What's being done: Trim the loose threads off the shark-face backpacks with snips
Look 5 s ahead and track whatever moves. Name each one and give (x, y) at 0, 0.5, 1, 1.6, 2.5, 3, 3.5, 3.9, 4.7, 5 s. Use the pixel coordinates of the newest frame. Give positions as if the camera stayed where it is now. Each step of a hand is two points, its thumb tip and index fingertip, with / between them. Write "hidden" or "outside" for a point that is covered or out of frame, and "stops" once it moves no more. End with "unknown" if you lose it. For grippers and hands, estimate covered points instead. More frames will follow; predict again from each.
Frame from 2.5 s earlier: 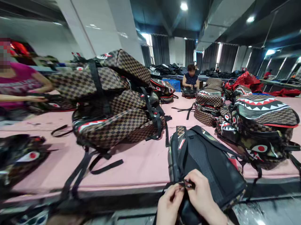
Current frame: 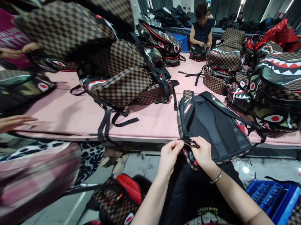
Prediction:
thread snips with red cloth handle: (191, 143) (191, 146) (192, 143) (194, 139) (195, 145) (196, 146) (196, 144) (197, 144) (194, 152) (196, 151)
left hand: (185, 144)/(185, 144) (184, 145)/(184, 145) (183, 147)/(179, 149) (187, 147)/(186, 145) (184, 145)/(183, 145) (186, 144)/(185, 143) (189, 146)/(186, 144) (188, 145)/(186, 143) (189, 152)/(187, 150) (184, 154)/(184, 153)
right hand: (190, 142)/(186, 141) (188, 143)/(187, 149) (189, 142)/(188, 147) (186, 140)/(186, 144) (198, 146)/(193, 144) (198, 147)/(195, 145) (199, 146)/(196, 143) (200, 145)/(196, 143) (192, 146)/(190, 144) (192, 149)/(191, 147)

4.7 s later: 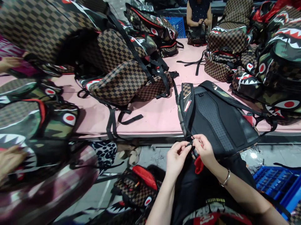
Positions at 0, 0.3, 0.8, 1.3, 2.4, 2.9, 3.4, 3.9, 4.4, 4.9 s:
checkered camo backpack with black padded back: (215, 119) (216, 118) (215, 118) (216, 118) (216, 122) (217, 126) (216, 123) (215, 121) stops
thread snips with red cloth handle: (198, 146) (200, 146) (197, 148) (196, 145) (205, 135) (189, 144) (192, 140) (199, 140) (195, 139) (196, 134)
left hand: (191, 147)/(190, 145) (187, 150)/(186, 148) (185, 149)/(185, 150) (186, 150)/(185, 149) (179, 143)/(178, 144) (180, 144)/(176, 147) (178, 144)/(175, 148) (184, 145)/(181, 152) (184, 150)/(180, 140) (184, 153)/(174, 141)
right hand: (195, 140)/(193, 139) (195, 144)/(194, 142) (198, 148)/(196, 150) (197, 145)/(195, 147) (197, 134)/(199, 140) (182, 147)/(183, 148) (186, 140)/(185, 142) (189, 141)/(191, 145) (186, 141)/(189, 144) (188, 135)/(194, 140)

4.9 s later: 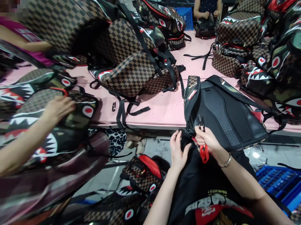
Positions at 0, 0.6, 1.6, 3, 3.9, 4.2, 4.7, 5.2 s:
thread snips with red cloth handle: (202, 127) (198, 127) (191, 165) (197, 164) (200, 152) (198, 153) (202, 153) (202, 154)
left hand: (189, 145)/(180, 133) (166, 173)/(166, 181) (176, 166)/(184, 158) (182, 161)/(189, 157) (186, 160)/(184, 154) (187, 162)/(187, 156) stops
right hand: (195, 127)/(200, 133) (191, 126)/(196, 133) (192, 166)/(190, 165) (195, 168)/(189, 162) (202, 154)/(199, 149) (202, 155)/(198, 151) (205, 153)/(202, 152) (205, 155)/(203, 155)

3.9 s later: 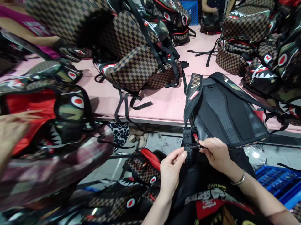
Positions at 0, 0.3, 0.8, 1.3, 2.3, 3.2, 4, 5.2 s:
checkered camo backpack with black padded back: (222, 111) (222, 111) (223, 112) (224, 111) (220, 122) (210, 120) stops
thread snips with red cloth handle: (199, 147) (198, 148) (202, 148) (201, 149) (222, 119) (201, 120) (200, 119) (201, 124)
left hand: (185, 154)/(184, 148) (187, 156)/(186, 151) (184, 155)/(184, 150) (186, 155)/(186, 150) (197, 122)/(197, 113) (193, 127)/(194, 120) (197, 127)/(197, 119) (188, 117)/(191, 119)
right hand: (202, 149)/(199, 144) (201, 150)/(197, 146) (205, 148)/(202, 147) (204, 150)/(202, 150) (222, 121)/(220, 117) (206, 124)/(201, 119) (204, 123)/(202, 119) (196, 125)/(199, 123)

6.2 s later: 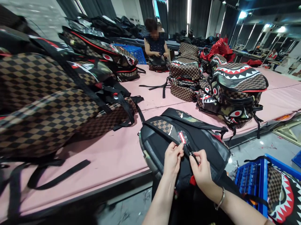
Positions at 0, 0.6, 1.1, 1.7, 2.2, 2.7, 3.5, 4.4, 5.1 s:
checkered camo backpack with black padded back: (185, 149) (186, 149) (186, 148) (186, 149) (186, 150) (186, 150) (186, 153) (182, 160) (182, 159)
thread snips with red cloth handle: (193, 156) (193, 157) (193, 155) (191, 152) (190, 148) (190, 150) (187, 145) (179, 144) (174, 143)
left hand: (185, 144)/(182, 144) (186, 145)/(182, 145) (186, 145)/(182, 146) (186, 147)/(182, 147) (185, 149)/(183, 148) (182, 152)/(179, 149) (177, 154)/(177, 153) (166, 167)/(164, 154) (159, 171)/(160, 157)
right hand: (192, 158)/(193, 158) (192, 158)/(192, 158) (191, 156)/(191, 156) (188, 152)/(189, 152) (187, 148)/(188, 147) (189, 153)/(191, 153) (185, 146)/(186, 148) (178, 146)/(179, 145) (173, 146)/(175, 144)

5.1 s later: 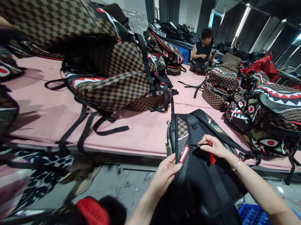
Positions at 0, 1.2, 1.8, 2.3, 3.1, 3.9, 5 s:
checkered camo backpack with black padded back: (206, 164) (200, 160) (201, 160) (200, 161) (196, 160) (198, 164) (206, 163)
thread snips with red cloth handle: (201, 144) (186, 136) (180, 141) (185, 139) (177, 144) (188, 133) (185, 148)
left hand: (184, 165)/(185, 152) (170, 169)/(175, 157) (172, 167)/(174, 158) (160, 154)/(171, 155) (165, 155)/(171, 160) (161, 153)/(172, 156) (178, 155)/(178, 155)
right hand: (200, 148)/(201, 146) (188, 139)/(187, 136) (181, 144)/(181, 141) (187, 140)/(185, 137) (181, 145)/(178, 144) (188, 133)/(187, 131) (180, 153)/(187, 154)

